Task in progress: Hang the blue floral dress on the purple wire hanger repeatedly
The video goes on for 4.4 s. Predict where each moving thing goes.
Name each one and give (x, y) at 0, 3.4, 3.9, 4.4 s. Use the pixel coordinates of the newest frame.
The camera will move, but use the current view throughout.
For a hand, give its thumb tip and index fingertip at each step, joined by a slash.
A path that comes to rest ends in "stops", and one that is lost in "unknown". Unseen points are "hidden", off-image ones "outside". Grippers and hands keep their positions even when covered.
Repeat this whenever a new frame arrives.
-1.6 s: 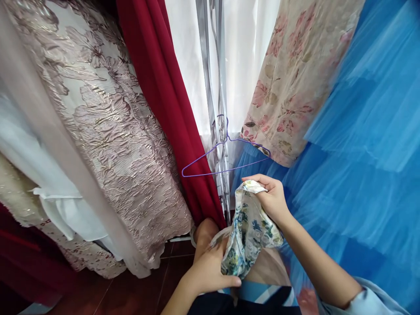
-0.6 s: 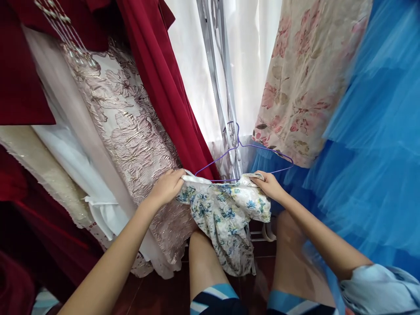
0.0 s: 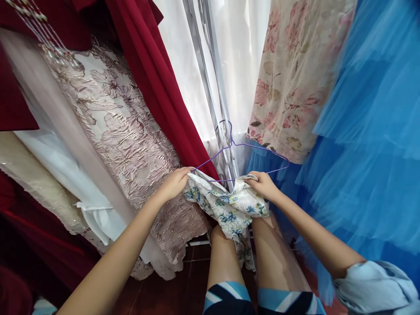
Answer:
right hand: (246, 179)/(250, 186) (263, 271)/(250, 268) (250, 246)/(244, 242) (231, 215)/(232, 220)

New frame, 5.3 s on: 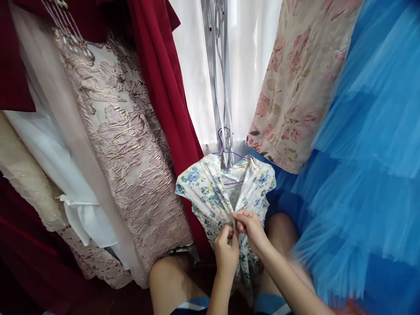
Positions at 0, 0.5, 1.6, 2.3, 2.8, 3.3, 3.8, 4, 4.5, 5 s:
blue floral dress: (226, 208) (228, 207) (225, 207) (242, 211) (243, 248) (244, 235) (232, 232) (217, 229) (205, 221) (206, 226)
purple wire hanger: (226, 162) (226, 162) (226, 162) (226, 162) (226, 162) (226, 162) (226, 162) (226, 162) (226, 162) (219, 167)
left hand: (235, 232)/(237, 237) (240, 236)/(241, 244) (184, 156)/(185, 158) (207, 201)/(208, 205) (230, 212)/(233, 208) (221, 237)/(220, 240) (194, 239)/(193, 237) (171, 214)/(175, 212) (166, 173)/(173, 173) (171, 163)/(183, 158)
right hand: (233, 212)/(239, 224) (224, 162)/(226, 168) (228, 197)/(232, 202) (232, 235)/(231, 225) (229, 218)/(228, 222) (248, 190)/(247, 194) (239, 188)/(240, 191) (240, 188)/(242, 191) (235, 192)/(238, 197) (229, 196)/(230, 199)

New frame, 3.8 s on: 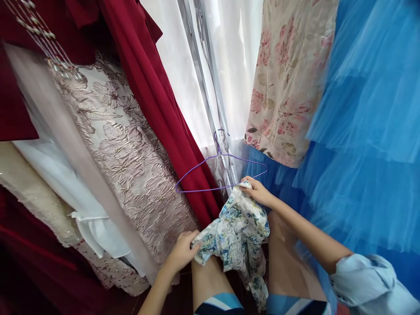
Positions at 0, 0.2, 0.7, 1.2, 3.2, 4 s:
blue floral dress: (238, 232) (222, 231) (208, 224) (210, 229) (235, 212) (229, 228)
purple wire hanger: (221, 170) (221, 170) (221, 170) (218, 169) (222, 159) (201, 190)
left hand: (201, 242)/(200, 240) (176, 220)/(181, 218) (166, 181)/(173, 180) (170, 171)/(181, 164) (184, 189)/(185, 184) (181, 216)/(184, 216)
right hand: (240, 187)/(241, 191) (241, 187)/(244, 191) (236, 192)/(239, 197) (231, 197)/(232, 200) unknown

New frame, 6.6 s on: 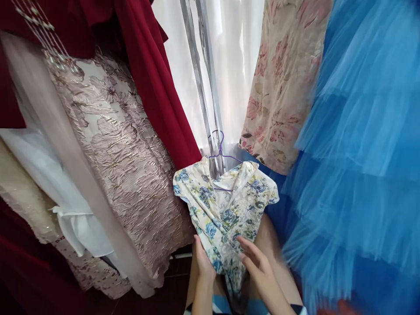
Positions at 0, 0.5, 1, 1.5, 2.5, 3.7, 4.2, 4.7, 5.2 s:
blue floral dress: (224, 219) (226, 216) (225, 218) (224, 218) (227, 212) (225, 215) (227, 214) (220, 209) (236, 212)
left hand: (198, 232)/(210, 225) (225, 243)/(224, 231) (223, 245)/(223, 235) (220, 245)/(220, 236) (234, 242)/(234, 240) (233, 248)/(234, 250) (223, 178)/(225, 175) (179, 161)/(180, 167) (201, 206)/(201, 209)
right hand: (241, 253)/(237, 239) (234, 230)/(237, 232) (236, 231)/(241, 236) (236, 230)/(238, 237) (234, 244)/(237, 250) (218, 179)/(218, 183) (229, 178)/(228, 182) (232, 197)/(234, 202) (237, 218)/(237, 221)

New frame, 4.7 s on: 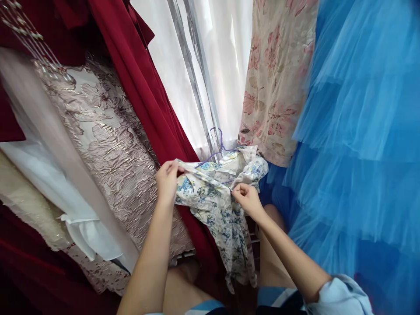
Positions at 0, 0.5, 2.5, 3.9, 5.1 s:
blue floral dress: (222, 206) (238, 207) (220, 242) (216, 229) (233, 208)
purple wire hanger: (222, 157) (222, 157) (222, 157) (223, 168) (222, 161)
left hand: (178, 162)/(180, 167) (203, 204)/(204, 207) (181, 214)/(184, 213) (194, 174)/(202, 172) (190, 176)/(190, 178)
right hand: (233, 193)/(235, 198) (240, 213)/(240, 216) (235, 175)/(235, 176) (230, 188)/(232, 193) (269, 164)/(274, 170)

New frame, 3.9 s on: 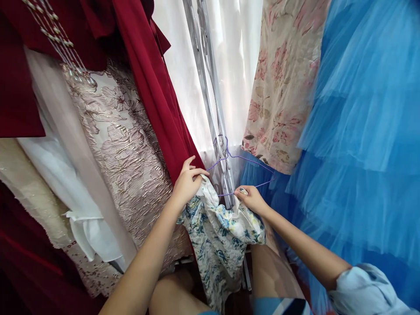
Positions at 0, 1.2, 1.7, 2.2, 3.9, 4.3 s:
blue floral dress: (220, 232) (238, 212) (240, 214) (242, 213) hidden (221, 224)
purple wire hanger: (231, 171) (228, 164) (228, 165) (229, 161) hidden (222, 170)
left hand: (200, 176)/(208, 174) (196, 178)/(196, 180) (193, 183)/(194, 182) (193, 186)/(193, 186) unknown
right hand: (235, 192)/(236, 197) (275, 170)/(280, 175) unknown

